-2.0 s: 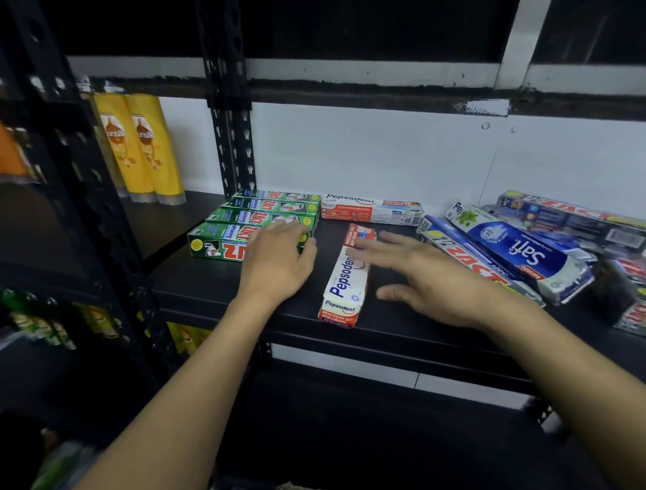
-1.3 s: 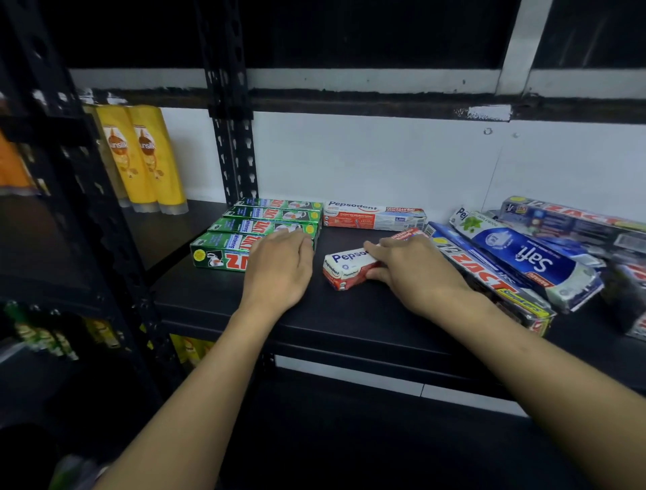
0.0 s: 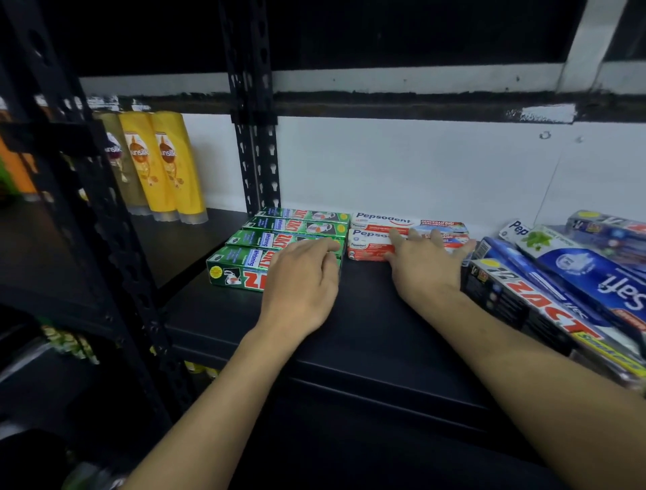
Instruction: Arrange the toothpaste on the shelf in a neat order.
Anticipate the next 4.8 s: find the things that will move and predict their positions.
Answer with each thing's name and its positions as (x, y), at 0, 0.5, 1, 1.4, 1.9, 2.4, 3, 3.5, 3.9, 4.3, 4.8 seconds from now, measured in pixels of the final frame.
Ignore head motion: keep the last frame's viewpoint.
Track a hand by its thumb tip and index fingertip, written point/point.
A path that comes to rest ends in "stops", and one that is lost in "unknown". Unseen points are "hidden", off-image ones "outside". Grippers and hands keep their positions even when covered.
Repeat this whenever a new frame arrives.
right hand: (389, 250)/(395, 230) (392, 250)/(397, 231) (368, 262)/(388, 228) (362, 267)/(384, 230) (368, 262)/(389, 230) (400, 256)/(408, 225) (427, 256)/(411, 226) (403, 244)/(409, 226) (406, 243)/(409, 228) (406, 243)/(409, 228) (400, 248)/(406, 228)

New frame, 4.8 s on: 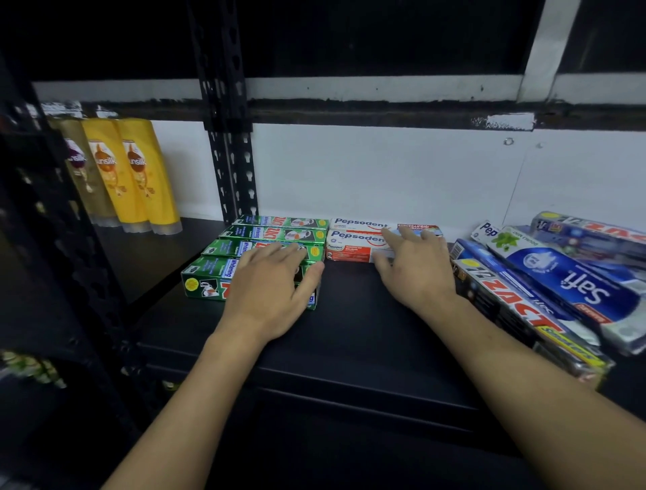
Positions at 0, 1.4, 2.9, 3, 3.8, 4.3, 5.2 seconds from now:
white and red Pepsodent toothpaste box: (487, 230) (487, 230) (487, 230) (487, 230) (510, 252) (596, 264) (438, 275)
black Zact toothpaste box: (527, 315) (502, 326) (490, 334) (492, 337) (499, 338) (509, 336) (569, 332)
blue Safi toothpaste box: (565, 280) (584, 292) (589, 307) (592, 310) (615, 293) stops
left hand: (319, 265)/(307, 252) (547, 304)/(509, 266) (511, 290)/(501, 265) (506, 293)/(502, 266) (502, 304)/(506, 271) (493, 319)/(503, 273) (427, 307)/(380, 228)
right hand: (378, 253)/(383, 233) outside/(628, 306) (604, 346)/(594, 292) (611, 339)/(588, 293) (573, 279)/(573, 265) outside (594, 276)/(563, 279)

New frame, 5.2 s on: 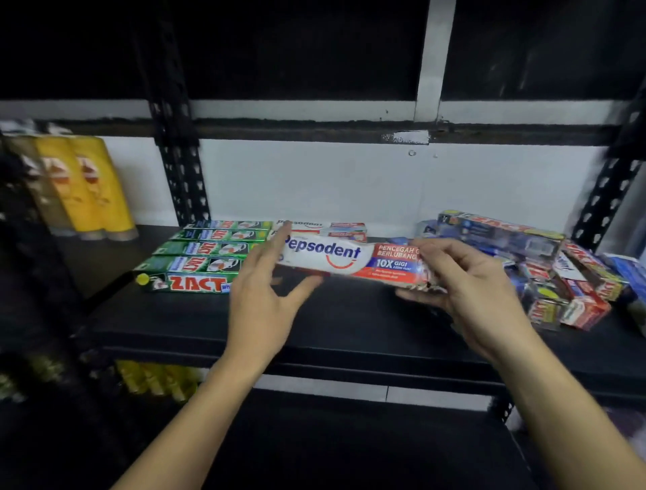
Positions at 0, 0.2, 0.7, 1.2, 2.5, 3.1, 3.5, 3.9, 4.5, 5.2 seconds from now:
white and red Pepsodent toothpaste box: (351, 260) (320, 291) (312, 297) (308, 263) stops
white and red Pepsodent toothpaste box: (577, 291) (577, 291) (577, 291) (577, 291) (577, 291) (577, 291) (577, 291) (577, 291) (577, 291) (591, 284)
left hand: (321, 278)/(285, 221) (291, 309)/(263, 262) (289, 298)/(263, 261) (247, 260)/(232, 238) (271, 283)/(271, 255) (270, 282)/(259, 249) (270, 279)/(260, 247) (278, 283)/(268, 258) (487, 287)/(470, 262) (487, 288)/(472, 275)
right hand: (426, 247)/(409, 251) (377, 274)/(366, 279) (341, 309)/(343, 281) (331, 272)/(339, 260) (341, 261)/(363, 246) (342, 261)/(370, 240) (341, 260)/(367, 227) (352, 268)/(356, 239) (556, 275)/(551, 261) (596, 296)/(596, 281)

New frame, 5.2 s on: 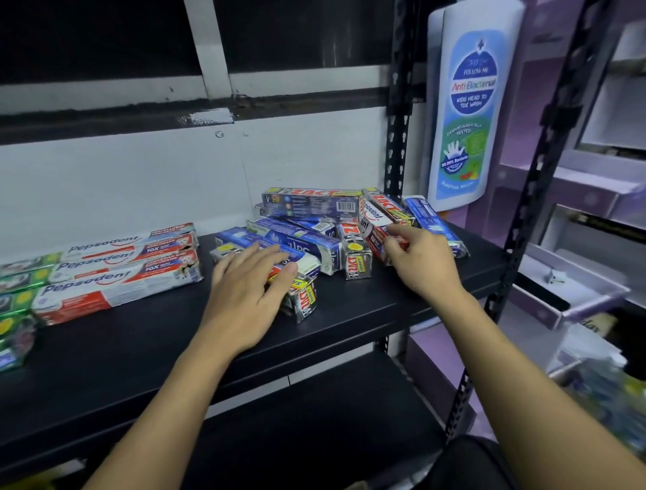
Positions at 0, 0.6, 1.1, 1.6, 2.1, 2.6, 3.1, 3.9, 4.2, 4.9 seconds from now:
white and red Pepsodent toothpaste box: (382, 229) (411, 192) (212, 273) (127, 350) (143, 335) (160, 316) (145, 317) (129, 306) (127, 308) (111, 311)
black Zact toothpaste box: (283, 283) (283, 283) (283, 283) (262, 277) (263, 246) (276, 237) stops
left hand: (291, 263)/(291, 250) (294, 266)/(288, 245) (189, 296)/(168, 251) (99, 365)/(106, 342) (121, 341)/(123, 328) (146, 322)/(141, 309) outside outside outside (18, 344)/(27, 305)
right hand: (388, 238)/(389, 225) (435, 202)/(438, 186) (283, 255)/(265, 247) (248, 281)/(244, 265) (277, 244)/(270, 227) (281, 257)/(280, 232) (195, 320)/(183, 288) (181, 303)/(186, 266) (177, 302)/(183, 267) (178, 302)/(190, 278)

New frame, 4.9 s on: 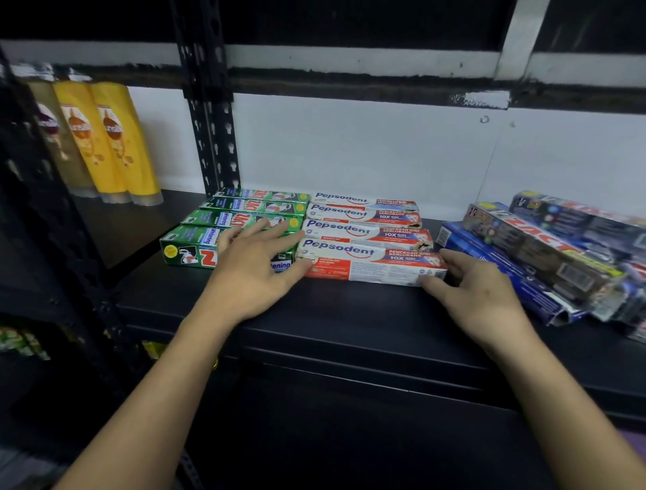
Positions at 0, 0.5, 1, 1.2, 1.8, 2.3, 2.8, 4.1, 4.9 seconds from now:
black Zact toothpaste box: (542, 255) (542, 255) (542, 255) (538, 248) (502, 290) (506, 294) (506, 294) (522, 295) (641, 245)
black Zact toothpaste box: (583, 220) (583, 220) (583, 220) (583, 220) (583, 220) (583, 220) (583, 220) (583, 220) outside
blue Safi toothpaste box: (606, 293) (606, 293) (606, 293) (606, 293) (606, 293) (606, 293) outside (607, 279) (575, 272)
left hand: (310, 261)/(305, 230) (310, 260)/(305, 232) (418, 269)/(414, 240) (428, 270)/(426, 247) (425, 271)/(423, 249) (440, 273)/(433, 248) (498, 253)/(486, 238) outside/(563, 284) outside
right hand: (419, 277)/(429, 258) (420, 276)/(439, 240) (572, 268)/(596, 234) (567, 273)/(584, 247) (529, 321)/(541, 288) (603, 280)/(611, 255) (639, 269)/(633, 246) outside/(625, 267) outside

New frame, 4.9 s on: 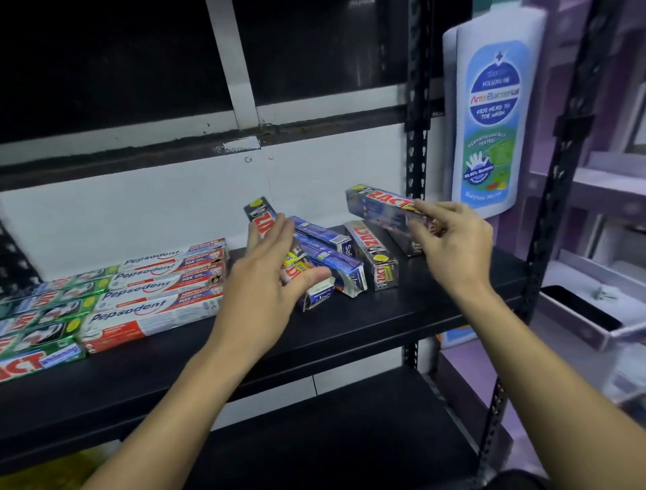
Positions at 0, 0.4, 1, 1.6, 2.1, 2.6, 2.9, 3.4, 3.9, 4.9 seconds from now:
black Zact toothpaste box: (280, 242) (382, 227) (402, 229) (387, 221) stops
black Zact toothpaste box: (394, 210) (425, 266) stops
blue Safi toothpaste box: (313, 286) (313, 286) (313, 286) (313, 286) (313, 286) (313, 286) (313, 286) (275, 267) (265, 291) (262, 321)
blue Safi toothpaste box: (449, 238) (449, 238) (450, 239) (450, 233) (431, 183) (349, 221) (361, 231) (358, 231) (367, 241) (367, 241)
left hand: (329, 269)/(293, 212) (422, 253)/(397, 201) (439, 253)/(405, 202) (376, 268)/(353, 230) (325, 284)/(335, 249) (309, 283)/(321, 248) (309, 283)/(321, 248) (304, 285)/(300, 252) (271, 332)/(260, 324) (192, 349)/(190, 317)
right hand: (413, 220)/(419, 198) (411, 275)/(422, 249) (467, 267)/(452, 237) (455, 250)/(462, 227) (454, 190)/(456, 177) (363, 233)/(368, 227) (372, 242)/(375, 241) (359, 249)/(363, 235) (318, 296)/(311, 279) (271, 299)/(266, 282)

